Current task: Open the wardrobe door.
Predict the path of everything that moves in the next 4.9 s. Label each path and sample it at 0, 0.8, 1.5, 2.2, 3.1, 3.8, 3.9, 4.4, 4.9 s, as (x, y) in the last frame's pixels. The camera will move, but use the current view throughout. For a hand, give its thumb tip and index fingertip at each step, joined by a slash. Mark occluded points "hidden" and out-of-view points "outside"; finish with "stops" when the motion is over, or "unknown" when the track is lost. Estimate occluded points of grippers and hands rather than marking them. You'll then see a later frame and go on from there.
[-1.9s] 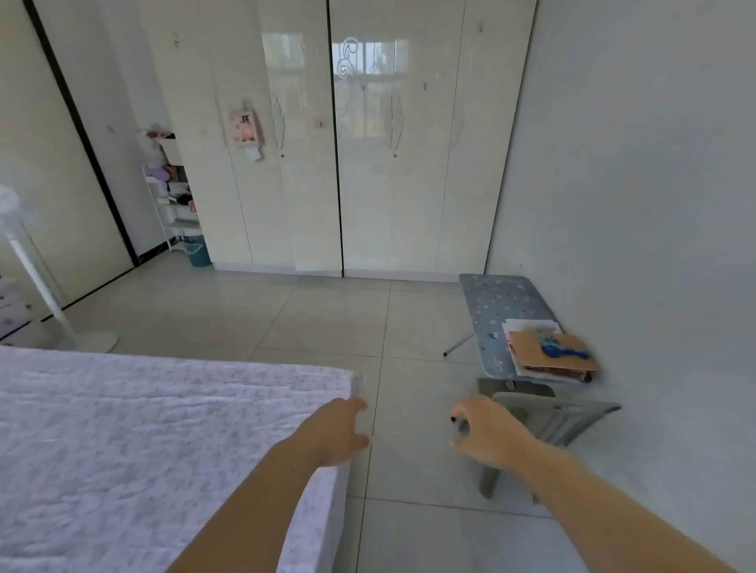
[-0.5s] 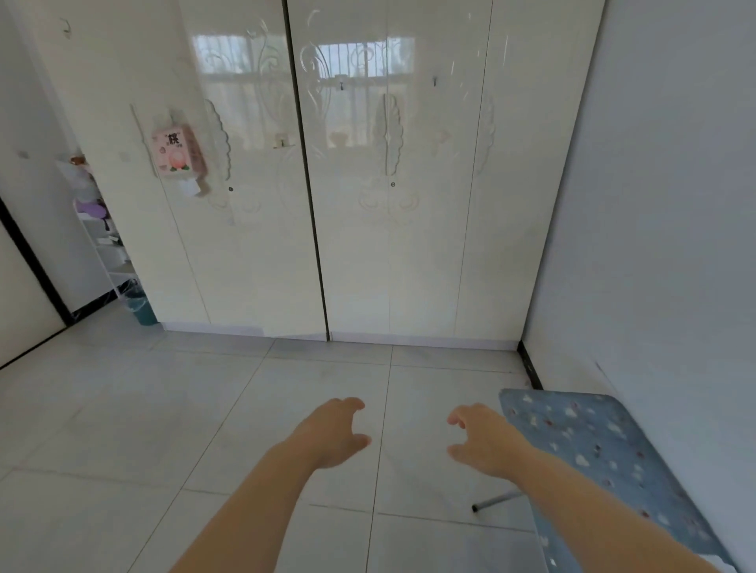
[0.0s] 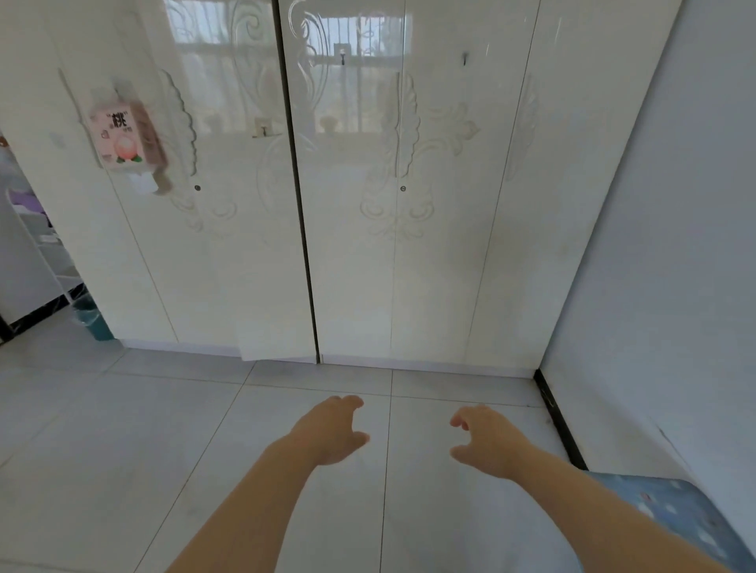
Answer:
cream wardrobe door with keyhole: (449, 171) (449, 171) (449, 171) (460, 116) (448, 109) (464, 80) (473, 79) (526, 86) (549, 87)
left hand: (369, 429)/(363, 393) (368, 257)/(364, 246) (370, 183)/(372, 171) (391, 127)/(393, 112) (391, 124)/(392, 109) (437, 117)/(439, 95) (450, 117)/(451, 95) (513, 148)/(515, 113) (540, 154)/(538, 115)
right hand: (449, 445)/(448, 416) (407, 269)/(407, 261) (391, 191)/(393, 182) (400, 118)/(416, 102) (417, 106)/(410, 101) (445, 63)/(446, 48) (447, 61)/(450, 43) (523, 82)/(521, 57) (560, 106)/(563, 85)

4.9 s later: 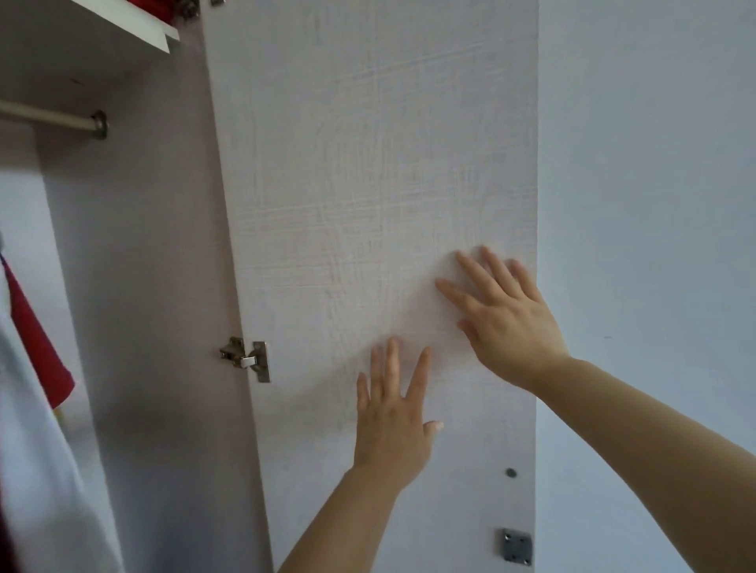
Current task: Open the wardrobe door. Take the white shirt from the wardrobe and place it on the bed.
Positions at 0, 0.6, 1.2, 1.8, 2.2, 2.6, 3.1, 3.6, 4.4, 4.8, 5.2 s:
cream wardrobe door with keyhole: (387, 284) (402, 280) (402, 280) (402, 280) hidden hidden hidden hidden hidden hidden hidden
left hand: (442, 414)/(422, 345) (374, 424)/(358, 365) outside outside unknown
right hand: (461, 320)/(443, 280) (381, 353)/(355, 325) (13, 571)/outside outside unknown

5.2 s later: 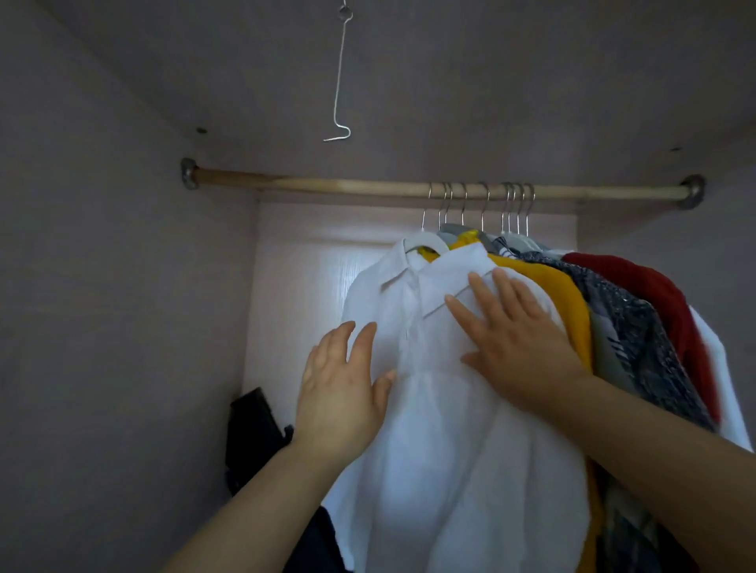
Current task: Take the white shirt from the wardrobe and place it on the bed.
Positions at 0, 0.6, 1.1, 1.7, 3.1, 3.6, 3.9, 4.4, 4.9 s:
white shirt on hanger: (455, 425) (450, 366) (413, 341) (363, 546) hidden hidden hidden hidden hidden
left hand: (390, 365)/(370, 314) (411, 265)/(394, 227) (374, 232)/(356, 195) (295, 441)/(287, 388) unknown
right hand: (455, 345)/(448, 285) (437, 243)/(445, 226) (413, 202)/(420, 185) (352, 417)/(352, 382) unknown

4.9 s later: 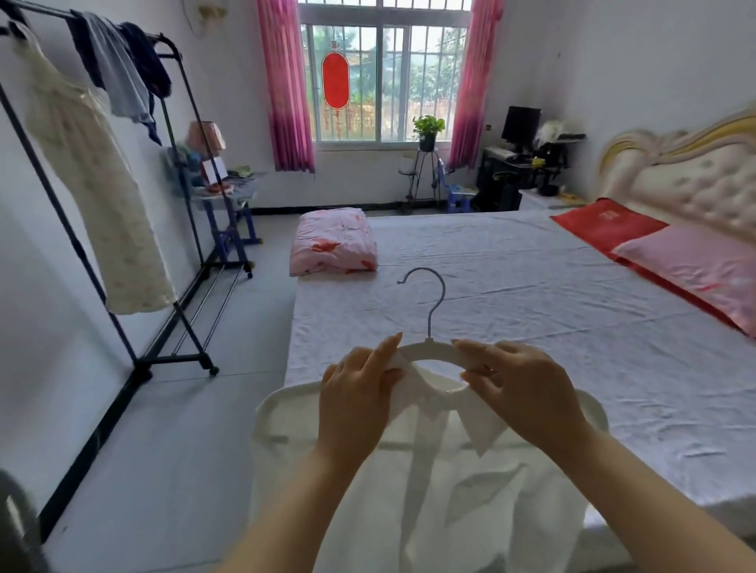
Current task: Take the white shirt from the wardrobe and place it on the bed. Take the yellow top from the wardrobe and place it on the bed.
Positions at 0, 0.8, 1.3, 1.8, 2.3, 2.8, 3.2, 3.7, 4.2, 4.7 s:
white shirt on hanger: (431, 490) (400, 389) (395, 369) (394, 396) (373, 396) stops
left hand: (390, 374)/(395, 337) (368, 322)/(365, 307) (351, 317)/(346, 301) (356, 347)/(349, 335) (312, 344)/(295, 332) (85, 570)/(21, 570) unknown
right hand: (465, 381)/(456, 344) (410, 322)/(402, 306) (393, 303)/(388, 292) (403, 353)/(397, 347) (350, 337)/(340, 324) (162, 484)/(126, 454) unknown

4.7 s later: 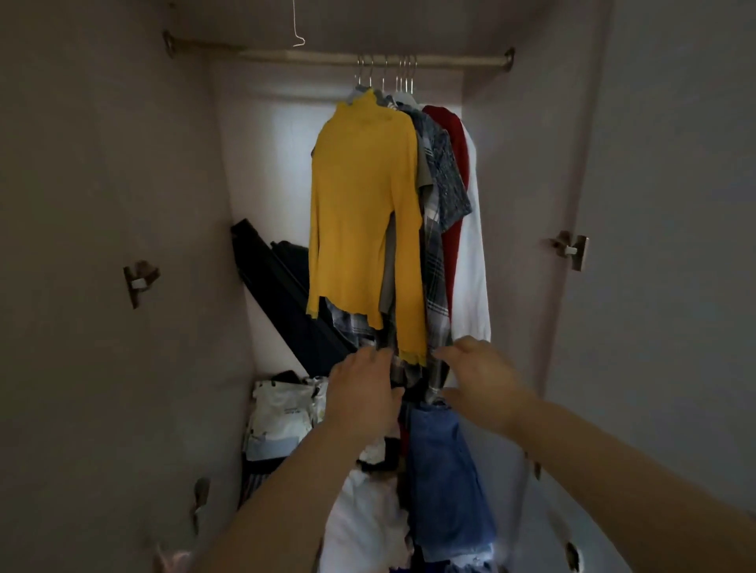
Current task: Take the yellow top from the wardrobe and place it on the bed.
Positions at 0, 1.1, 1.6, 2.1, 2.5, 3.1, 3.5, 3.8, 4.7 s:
yellow ribbed top on hanger: (364, 213) (364, 213) (373, 187) (357, 177) (308, 245) (246, 356) (187, 521) outside hidden
left hand: (404, 379)/(392, 342) (342, 154)/(329, 127) (330, 145)/(317, 119) (304, 132)/(290, 102) (277, 186)/(258, 164) (224, 292)/(202, 266) (165, 455)/(110, 415) unknown
right hand: (439, 383)/(432, 353) (358, 103)/(351, 83) (367, 97)/(366, 89) (334, 95)/(329, 78) (290, 177)/(283, 162) (240, 273)/(224, 255) (185, 389)/(137, 370) unknown

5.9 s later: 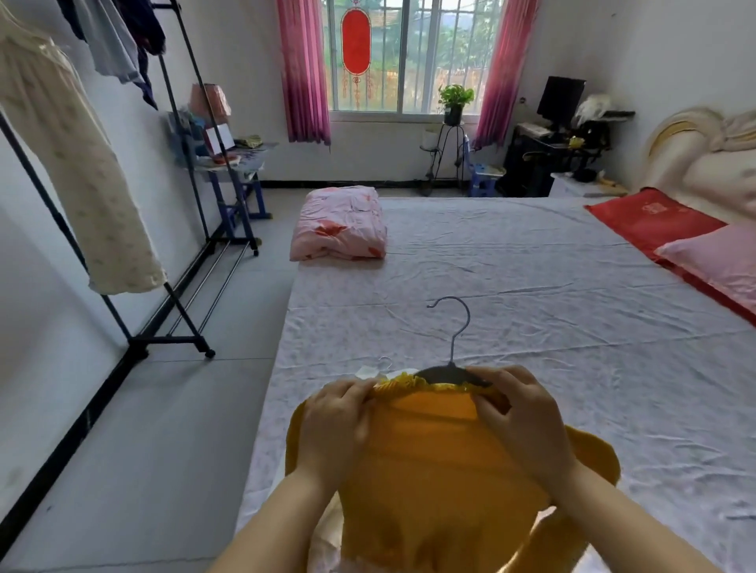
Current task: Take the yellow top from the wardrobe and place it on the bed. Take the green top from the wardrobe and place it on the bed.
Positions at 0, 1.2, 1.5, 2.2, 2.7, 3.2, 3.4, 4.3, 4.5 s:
yellow ribbed top on hanger: (439, 479) (409, 397) (386, 423) hidden hidden hidden hidden hidden hidden
left hand: (368, 404)/(379, 384) (338, 369)/(329, 354) (208, 449)/(182, 429) unknown
right hand: (473, 405)/(466, 371) (386, 366)/(373, 344) (289, 409)/(260, 380) unknown

